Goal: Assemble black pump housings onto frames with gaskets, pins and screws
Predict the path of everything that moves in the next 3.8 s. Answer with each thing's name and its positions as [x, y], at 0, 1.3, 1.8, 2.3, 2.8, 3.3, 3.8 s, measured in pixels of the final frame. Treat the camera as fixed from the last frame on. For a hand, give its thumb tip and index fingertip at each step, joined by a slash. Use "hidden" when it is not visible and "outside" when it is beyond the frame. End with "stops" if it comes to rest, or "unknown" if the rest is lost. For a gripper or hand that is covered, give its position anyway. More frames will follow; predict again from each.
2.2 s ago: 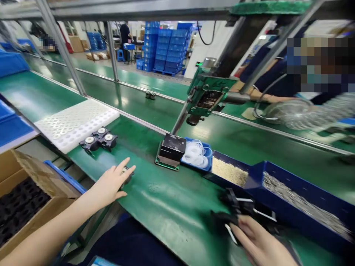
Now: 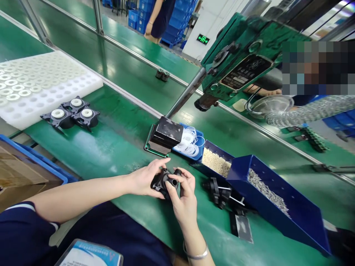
black pump frame with white rotor: [160, 184] [170, 130] [174, 127] [174, 130] [194, 200] [198, 197] [198, 197]
black pump housing: [170, 183] [177, 119] [182, 119] [183, 122] [198, 193] [201, 190] [201, 190]
press lever with red knob: [343, 11] [343, 11] [261, 127] outside outside stops
left hand: [164, 201]/[170, 159] [178, 140]/[183, 113] [181, 136]/[184, 113] [177, 142]/[186, 118] [189, 197]/[203, 187] [214, 198]/[223, 176] [256, 172]/[262, 175]

